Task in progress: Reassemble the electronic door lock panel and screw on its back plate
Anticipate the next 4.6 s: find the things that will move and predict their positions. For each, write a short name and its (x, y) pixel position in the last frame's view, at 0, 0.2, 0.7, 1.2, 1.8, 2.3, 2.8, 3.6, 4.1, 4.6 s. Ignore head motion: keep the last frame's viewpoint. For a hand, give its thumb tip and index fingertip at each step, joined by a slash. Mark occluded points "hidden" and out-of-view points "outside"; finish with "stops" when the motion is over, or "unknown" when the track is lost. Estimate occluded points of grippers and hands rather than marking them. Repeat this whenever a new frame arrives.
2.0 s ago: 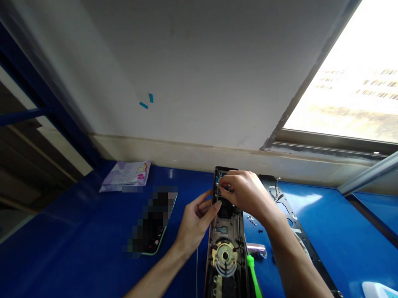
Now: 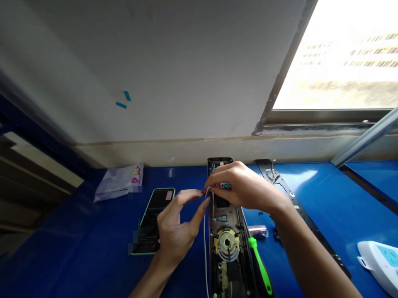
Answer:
long white cable: (205, 248) (219, 243) (217, 247) (218, 249) (212, 249) (213, 251) (214, 251) (213, 251) (214, 252) (210, 255)
left hand: (202, 200)/(201, 194) (201, 199)/(206, 193) (211, 206)/(216, 199) (211, 204)/(213, 197) (216, 203)/(203, 180) (216, 200)/(205, 186) (217, 198)/(205, 186) (217, 201)/(204, 193) (219, 208)/(205, 190) (218, 211)/(205, 195)
right hand: (212, 188)/(203, 190) (218, 180)/(211, 183) (216, 182)/(209, 187) (217, 184)/(213, 191) (217, 183)/(215, 188) (219, 183)/(216, 188) (219, 183)/(215, 189) (221, 189)/(211, 193) (216, 187)/(209, 191) (215, 189)/(211, 192)

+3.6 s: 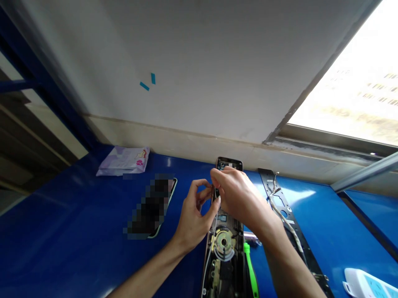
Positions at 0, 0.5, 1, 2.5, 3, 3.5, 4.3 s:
long white cable: (210, 247) (210, 247) (205, 249) (209, 256) stops
thin black cable with white plug: hidden hidden hidden hidden (246, 238) (261, 226) (245, 220)
left hand: (221, 199)/(209, 189) (222, 206)/(211, 187) (221, 209)/(210, 190) outside/(209, 282) (214, 259)/(218, 246) (230, 216)/(238, 207) (232, 171)/(236, 168)
right hand: (227, 189)/(217, 190) (222, 185)/(215, 188) (221, 188)/(216, 190) (214, 296)/(209, 284) (244, 250)/(251, 246) (258, 233)/(261, 224) (239, 196)/(239, 194)

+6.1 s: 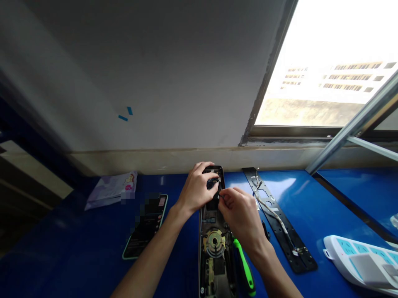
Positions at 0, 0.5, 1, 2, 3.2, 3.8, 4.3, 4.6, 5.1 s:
left hand: (216, 182)/(220, 178) (216, 182)/(221, 178) (216, 182)/(221, 178) (216, 182)/(221, 178) (218, 184)/(222, 178) (222, 215)/(227, 201) (229, 237)/(232, 220) (232, 247)/(235, 227) (233, 250)/(236, 229)
right hand: (224, 200)/(218, 200) (226, 198)/(221, 204) (225, 200)/(218, 206) (226, 200)/(220, 204) (226, 210)/(226, 193) (231, 244)/(230, 220) (253, 273)/(258, 254) outside/(253, 257) outside/(250, 256)

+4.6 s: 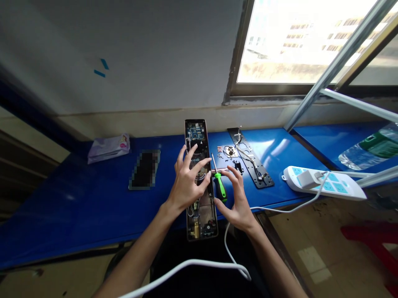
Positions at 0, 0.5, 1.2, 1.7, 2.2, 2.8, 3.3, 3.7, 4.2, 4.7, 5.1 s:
small square copper-colored sensor module: (220, 149) (220, 149) (220, 149) (220, 149) (219, 145) (217, 139) (195, 145) (195, 148) stops
left hand: (208, 172)/(210, 160) (208, 174)/(211, 162) (203, 156)/(207, 147) (208, 135)/(214, 135) (217, 139)/(220, 142) (201, 127)/(206, 123) (185, 146)/(189, 138) (189, 148)/(191, 138) (192, 147)/(194, 143) (192, 145)/(194, 136) (216, 139)/(221, 136)
right hand: (217, 200)/(221, 174) (217, 202)/(219, 173) (233, 134)/(239, 122) (211, 108)/(208, 105) (223, 142)/(220, 138) (214, 139)/(216, 138) (196, 148)/(199, 146) (196, 149)/(196, 139) (199, 149)/(198, 141) (210, 132)/(213, 132) (222, 146)/(223, 144)

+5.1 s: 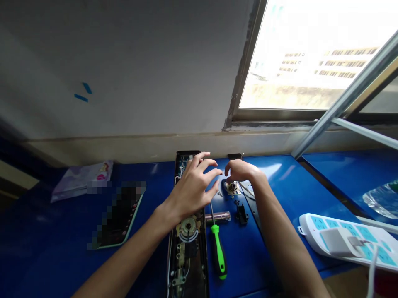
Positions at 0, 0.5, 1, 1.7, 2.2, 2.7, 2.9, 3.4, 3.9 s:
short gray ribbon cable: (226, 182) (221, 184) (223, 174) (191, 180) (190, 180) (186, 177) (186, 177) (186, 176) (187, 180)
left hand: (216, 180)/(223, 176) (189, 157)/(193, 154) (194, 164)/(200, 161) (187, 169)/(190, 168) (188, 170)/(192, 169) stops
right hand: (223, 180)/(224, 175) (225, 174)/(227, 170) (221, 167)/(223, 169) (195, 171)/(194, 169) (197, 169)/(192, 167) (196, 169)/(193, 169) (198, 169)/(193, 168) (197, 171)/(196, 168) (193, 180)/(194, 177)

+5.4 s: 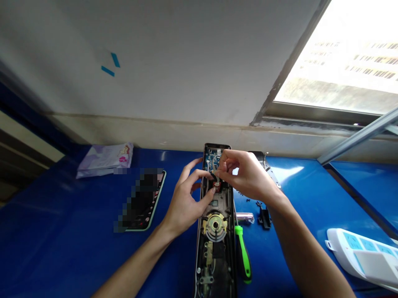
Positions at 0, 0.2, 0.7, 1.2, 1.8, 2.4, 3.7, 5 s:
black plastic bracket: (264, 218) (264, 218) (264, 218) (264, 218) (264, 218) (264, 218) (217, 195) (216, 198)
left hand: (214, 187)/(212, 180) (214, 187)/(213, 180) (214, 186)/(213, 182) (213, 187)/(215, 185) (214, 187)/(215, 188) (244, 194)/(252, 193) (203, 194)/(204, 174) (202, 196)/(189, 170)
right hand: (220, 174)/(225, 174) (220, 173)/(224, 174) (225, 178)/(227, 183) (228, 187)/(219, 188) (227, 185)/(219, 188) (261, 191)/(264, 187) (218, 185)/(225, 183) (214, 190)/(225, 196)

